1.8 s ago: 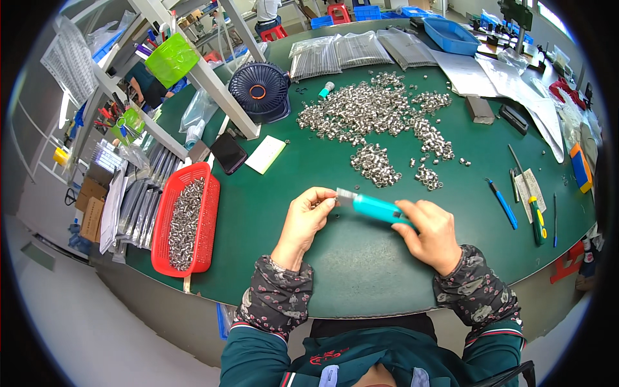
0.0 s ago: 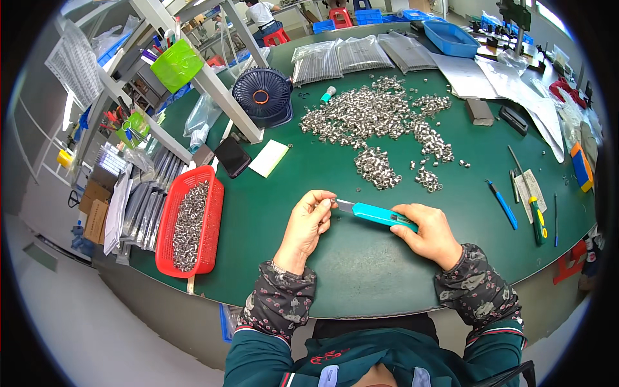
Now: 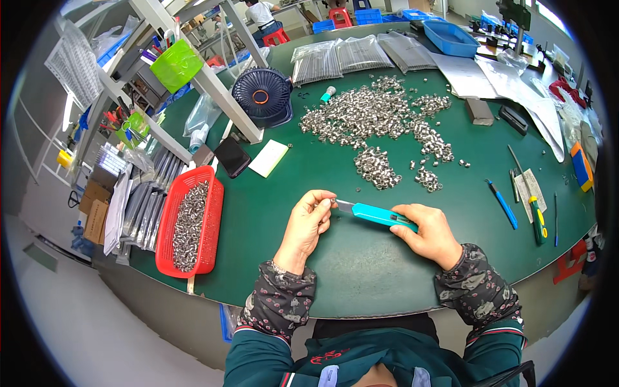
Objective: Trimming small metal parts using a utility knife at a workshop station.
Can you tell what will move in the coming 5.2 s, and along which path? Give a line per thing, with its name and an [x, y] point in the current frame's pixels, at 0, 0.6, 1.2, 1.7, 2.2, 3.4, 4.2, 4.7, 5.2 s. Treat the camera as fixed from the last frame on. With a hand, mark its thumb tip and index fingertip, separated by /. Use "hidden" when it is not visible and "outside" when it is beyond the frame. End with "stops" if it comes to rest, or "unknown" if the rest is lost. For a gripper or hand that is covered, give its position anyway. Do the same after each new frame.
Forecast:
teal utility knife: [379, 215] [386, 203] [376, 218] [382, 206] [379, 214] [377, 219] [380, 216] [384, 205] [380, 213]
right hand: [393, 229]/[395, 213] [401, 222]/[406, 201] [392, 233]/[395, 212] [399, 224]/[403, 203] [394, 230]/[396, 211] [392, 232]/[393, 218] [395, 229]/[398, 211] [401, 222]/[405, 202] [394, 229]/[397, 211]

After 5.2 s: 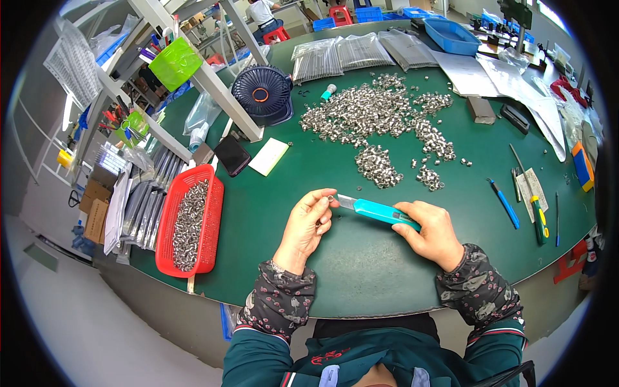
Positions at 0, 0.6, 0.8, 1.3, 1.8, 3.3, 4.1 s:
left hand: [324, 198]/[332, 193] [329, 201]/[335, 200] [329, 200]/[336, 201] [329, 199]/[337, 204] [327, 198]/[335, 208] [328, 201]/[329, 196] [280, 191]/[283, 181]
right hand: [396, 228]/[399, 210] [393, 233]/[394, 218] [394, 232]/[395, 218] [394, 231]/[397, 215] [394, 232]/[397, 215] [394, 232]/[396, 216] [409, 226]/[407, 210]

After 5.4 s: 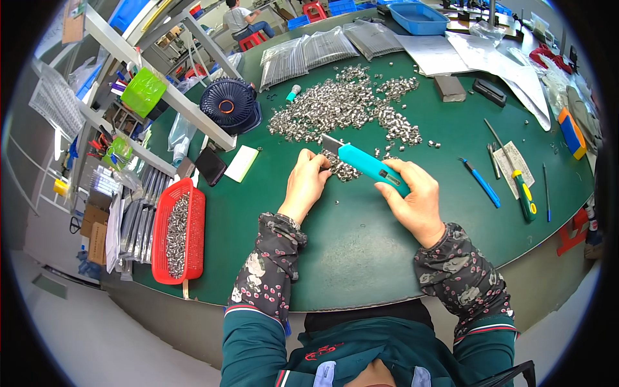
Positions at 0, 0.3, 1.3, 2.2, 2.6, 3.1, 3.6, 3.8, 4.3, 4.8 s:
teal utility knife: [368, 165] [366, 166] [358, 187] [348, 208] [351, 190] [349, 203] [349, 208] [345, 203] [362, 175] [360, 177]
small silver metal part: [328, 167] [323, 172] [303, 193] [305, 195] [303, 195] [306, 194] [309, 197] [306, 198] hidden hidden
small silver metal part: hidden hidden hidden hidden hidden hidden hidden hidden [332, 173] [317, 186]
left hand: [327, 176]/[325, 166] [323, 177]/[318, 172] [296, 192]/[304, 191] [300, 193]/[305, 191] [298, 195]/[304, 193] [301, 196]/[303, 187] [304, 198]/[307, 193] [301, 197]/[304, 193] [330, 179]/[325, 173] [313, 186]/[312, 182]
right hand: [380, 185]/[387, 165] [379, 186]/[386, 167] [372, 204]/[374, 186] [364, 220]/[364, 206] [369, 208]/[369, 188] [366, 217]/[367, 201] [365, 221]/[366, 205] [367, 215]/[366, 196] [377, 195]/[382, 174] [375, 195]/[379, 175]

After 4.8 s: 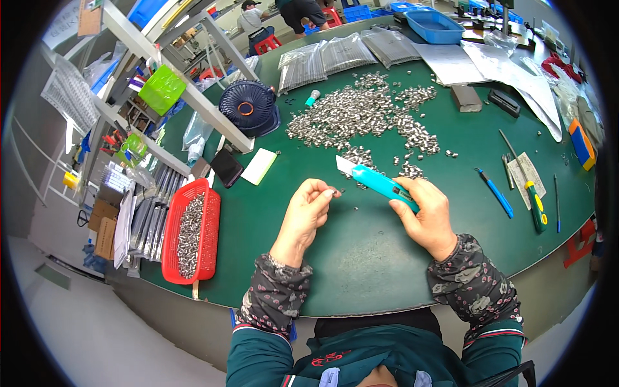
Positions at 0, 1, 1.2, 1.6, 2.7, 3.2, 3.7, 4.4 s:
teal utility knife: [379, 184] [377, 191] [377, 192] [377, 192] [376, 194] [372, 202] [367, 209] [363, 217]
small silver metal part: [335, 192] [316, 202] [316, 202] [318, 202] [311, 203] [308, 203] [314, 203] [321, 210]
left hand: [332, 192]/[330, 188] [310, 200]/[313, 197] [310, 201]/[313, 199] [317, 205]/[316, 200] [306, 202]/[313, 194] [302, 201]/[311, 197] [306, 200]/[315, 199] [315, 201]/[323, 209]

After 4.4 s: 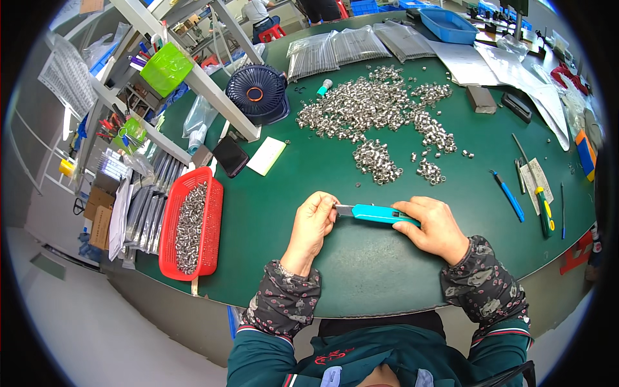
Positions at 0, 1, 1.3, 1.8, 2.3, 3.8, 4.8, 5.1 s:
teal utility knife: [378, 214] [378, 211] [384, 217] [398, 184] [389, 193] [376, 213] [375, 213] [375, 225]
small silver metal part: [335, 204] [337, 211] [312, 203] hidden hidden hidden hidden hidden
small silver metal part: hidden hidden hidden hidden [332, 189] [333, 205] [332, 213] [320, 200]
left hand: [329, 194]/[337, 204] [332, 202]/[332, 216] [309, 186]/[316, 196] [358, 172]/[355, 166] [325, 189]/[329, 187] [327, 194]/[334, 204] [330, 199]/[330, 218] [312, 191]/[323, 202]
right hand: [397, 227]/[396, 211] [405, 219]/[399, 200] [406, 227]/[403, 209] [414, 201]/[419, 180] [406, 209]/[409, 189] [396, 226]/[394, 204] [400, 221]/[395, 198] [401, 236]/[395, 216]

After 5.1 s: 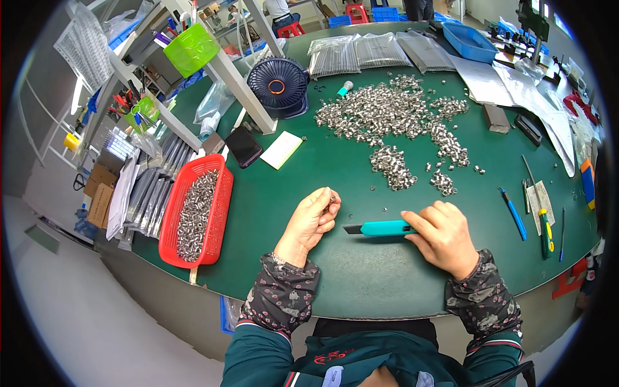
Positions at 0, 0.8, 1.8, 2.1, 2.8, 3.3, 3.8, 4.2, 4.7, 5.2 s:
teal utility knife: [386, 228] [389, 216] [392, 210] [388, 212] [388, 217] [414, 183] [407, 188] [392, 208] [389, 215] [388, 214]
small silver metal part: [333, 198] [340, 196] [342, 195] [341, 195] [345, 206] hidden hidden hidden hidden hidden
small silver metal part: hidden hidden hidden hidden hidden hidden [358, 167] [343, 196] [346, 202] [344, 201]
left hand: [326, 189]/[335, 201] [334, 195]/[343, 192] [339, 193]/[346, 189] [336, 194]/[341, 188] [342, 203]/[348, 200] [357, 173]/[354, 171] [357, 170]/[356, 170] [336, 194]/[343, 192] [340, 197]/[347, 198] [339, 194]/[346, 204]
right hand: [409, 242]/[406, 222] [407, 233]/[408, 212] [412, 229]/[413, 206] [408, 230]/[409, 208] [407, 232]/[408, 211] [426, 207]/[433, 187] [419, 208]/[427, 187] [407, 225]/[410, 207] [405, 231]/[405, 213] [406, 230]/[408, 208]

